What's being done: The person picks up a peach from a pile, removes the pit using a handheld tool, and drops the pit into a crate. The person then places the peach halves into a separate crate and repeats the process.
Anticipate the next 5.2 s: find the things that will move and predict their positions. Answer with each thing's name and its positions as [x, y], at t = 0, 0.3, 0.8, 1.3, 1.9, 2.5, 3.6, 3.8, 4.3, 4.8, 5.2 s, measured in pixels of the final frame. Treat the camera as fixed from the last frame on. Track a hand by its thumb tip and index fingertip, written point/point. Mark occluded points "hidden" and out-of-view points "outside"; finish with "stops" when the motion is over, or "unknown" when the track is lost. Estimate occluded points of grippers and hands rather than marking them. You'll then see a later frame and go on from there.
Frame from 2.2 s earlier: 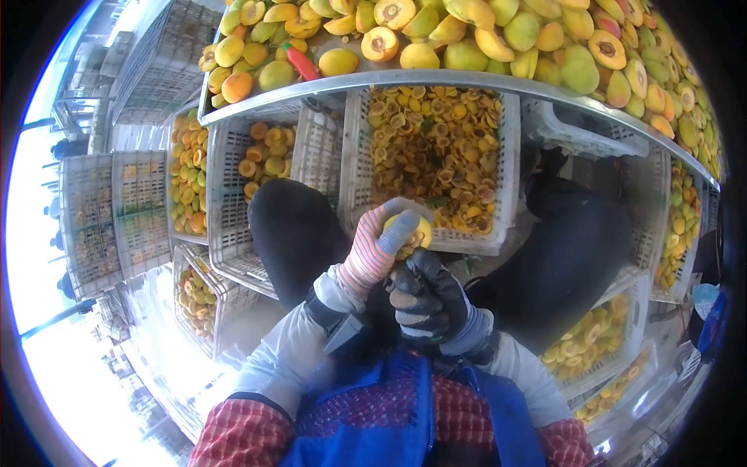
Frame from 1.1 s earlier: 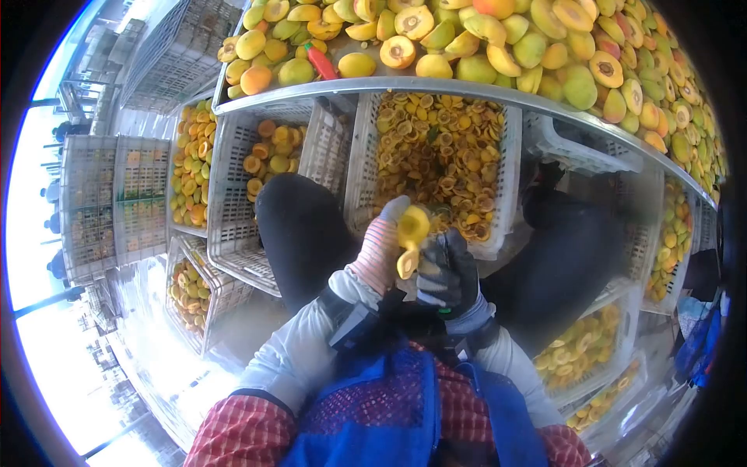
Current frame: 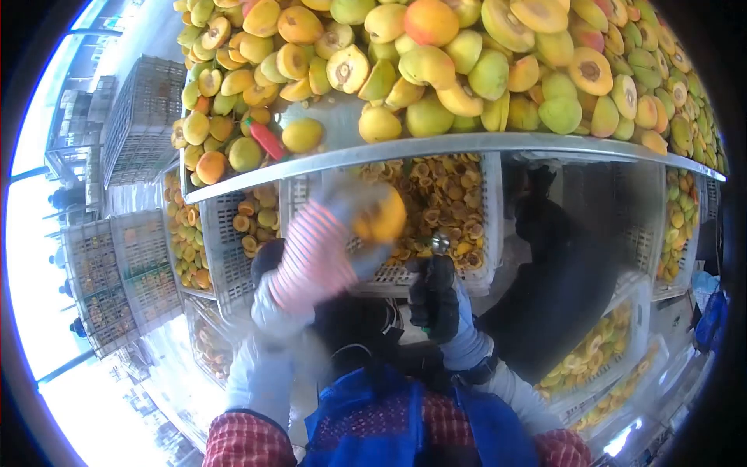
metal pitting tool: [439, 249] [424, 259] [386, 313] [392, 314] [393, 330] [402, 273] [392, 319] [394, 318] [400, 329] [416, 269] [425, 260]
orange peach half: [379, 215] [389, 276] [380, 295] [387, 299] [395, 300] hidden hidden hidden hidden hidden hidden
yellow peach half: [302, 135] [302, 135] [302, 135] [302, 135] [302, 135] [307, 129] [390, 299] [394, 301] [393, 295] hidden hidden
left hand: [378, 237]/[380, 191] [380, 285]/[382, 249] [356, 295]/[376, 283] [364, 299]/[383, 291] [371, 285]/[399, 296] [309, 145]/[283, 130] [382, 292]/[396, 284] [388, 293]/[402, 288] [364, 288]/[393, 282] [240, 190]/[217, 175] [306, 20]/outside
right hand: [436, 272]/[419, 271] [407, 298]/[400, 278] [383, 335]/[399, 306] [389, 341]/[404, 309] [416, 318]/[395, 357] [410, 274]/[390, 297] [387, 342]/[389, 316] [400, 336]/[384, 331] [421, 307]/[407, 344] [421, 271]/[401, 295] [422, 265]/[408, 279]

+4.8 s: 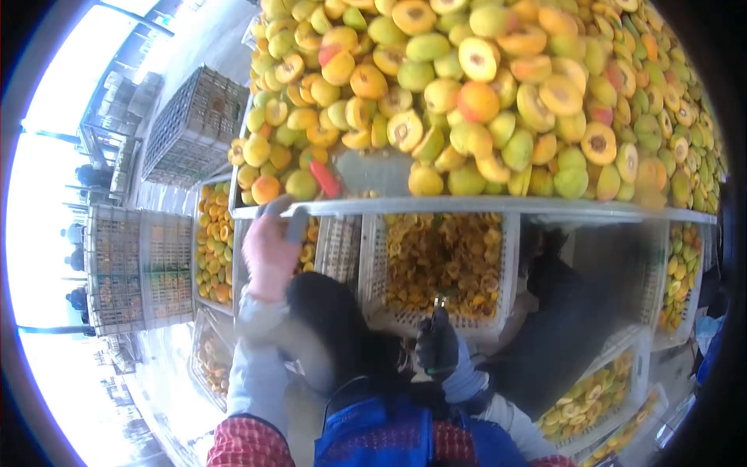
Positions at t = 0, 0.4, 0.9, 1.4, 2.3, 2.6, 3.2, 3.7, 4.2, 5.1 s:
metal pitting tool: [440, 307] [447, 302] [450, 309] [424, 325] [408, 338] [415, 341] [414, 357] [409, 359] [434, 317] [452, 292]
orange peach half: hidden hidden hidden [399, 324] [402, 329] [409, 329] [410, 335] [411, 335] [262, 280] hidden
yellow peach half: hidden hidden hidden [366, 160] [366, 160] [366, 160] [366, 160] [366, 160] [366, 160] [418, 308]
left hand: [302, 215]/[282, 197] [378, 81]/[348, 51] [396, 164]/[388, 122] [387, 333]/[397, 301] [384, 326]/[388, 308] [398, 327]/[399, 308] [414, 329]/[420, 314] [398, 322]/[417, 316] [277, 276]/[258, 265] [420, 304]/[420, 291]
right hand: [444, 310]/[424, 329] [444, 306]/[430, 318] [435, 311]/[428, 307] [419, 354]/[417, 334] [404, 362]/[418, 341] [411, 363]/[421, 341] [427, 350]/[410, 377] [425, 350]/[411, 377] [436, 326]/[418, 335] [438, 324]/[437, 302]

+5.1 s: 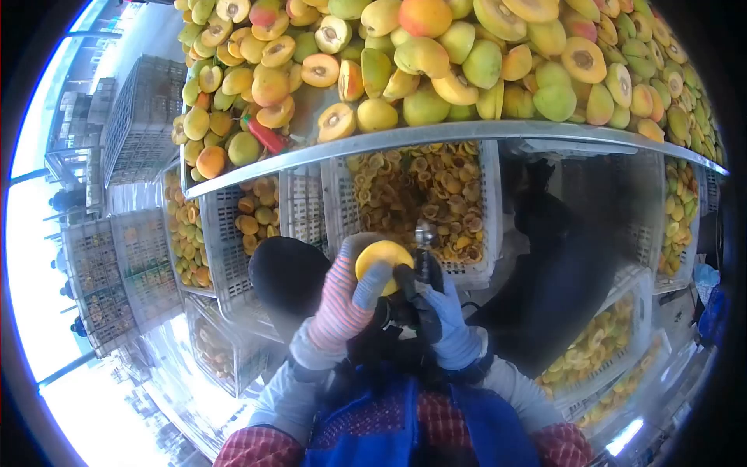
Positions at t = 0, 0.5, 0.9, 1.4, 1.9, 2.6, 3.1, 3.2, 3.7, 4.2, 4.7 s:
metal pitting tool: [424, 242] [381, 296] [391, 299] [392, 312] [399, 288] [407, 255] [390, 288] [394, 291] [398, 299] [379, 312] [373, 319]
yellow peach half: [384, 266] [379, 283] [387, 287] [392, 294] [240, 259] hidden hidden hidden hidden hidden hidden
yellow peach half: [336, 121] [336, 121] [336, 121] [336, 121] [336, 121] [371, 222] [384, 278] [388, 283] [398, 290] [380, 291] [373, 294]
left hand: [383, 262]/[383, 245] [356, 270]/[378, 267] [366, 279]/[384, 272] [383, 280]/[399, 277] [238, 257]/[235, 251] [375, 210]/[364, 202] [361, 272]/[373, 250] [363, 278]/[376, 255] [388, 276]/[397, 268] [367, 275]/[381, 272] [361, 277]/[376, 277]
right hand: [411, 282]/[409, 254] [382, 324]/[398, 294] [389, 330]/[403, 298] [405, 320]/[384, 345] [410, 282]/[393, 308] [417, 285]/[401, 269] [384, 322]/[403, 286] [387, 326]/[407, 288] [402, 329]/[395, 307] [390, 314]/[376, 349] [387, 307]/[372, 345]

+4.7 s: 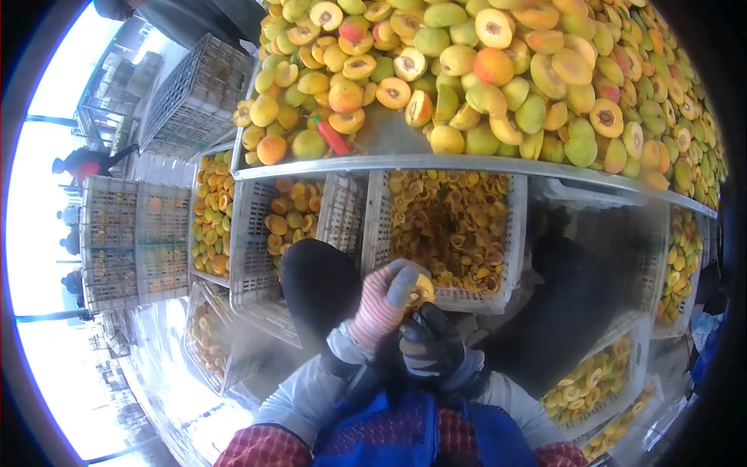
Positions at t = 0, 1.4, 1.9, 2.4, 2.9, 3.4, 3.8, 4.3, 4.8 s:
metal pitting tool: [417, 311] [446, 257] [446, 259] [420, 298] [425, 295] [417, 303] [423, 296] [427, 303] [421, 309]
orange peach half: [345, 96] [407, 197] [415, 273] [416, 276] [423, 278] [416, 288] [421, 282] [428, 284] [422, 292]
left hand: [412, 270]/[422, 276] [416, 180]/[411, 167] [425, 276]/[417, 253] [396, 273]/[412, 264] [413, 273]/[421, 265] [420, 275]/[424, 273] [410, 271]/[420, 267] [430, 271]/[435, 270] [419, 278]/[427, 279]
right hand: [429, 303]/[415, 332] [454, 271]/[426, 280] [433, 292]/[436, 270] [416, 318]/[431, 295] [421, 318]/[430, 294] [413, 330]/[416, 312] [414, 324]/[429, 297] [424, 325]/[427, 301] [420, 328]/[414, 317]

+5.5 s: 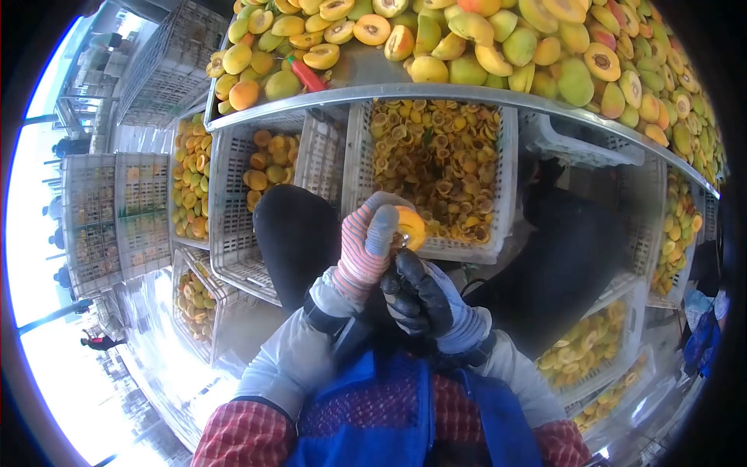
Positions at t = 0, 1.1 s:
metal pitting tool: [399, 248] [428, 239]
orange peach half: [405, 228] [250, 216]
left hand: [394, 211]/[407, 212] [246, 206]/[249, 201]
right hand: [412, 254]/[394, 287] [435, 234]/[421, 262]

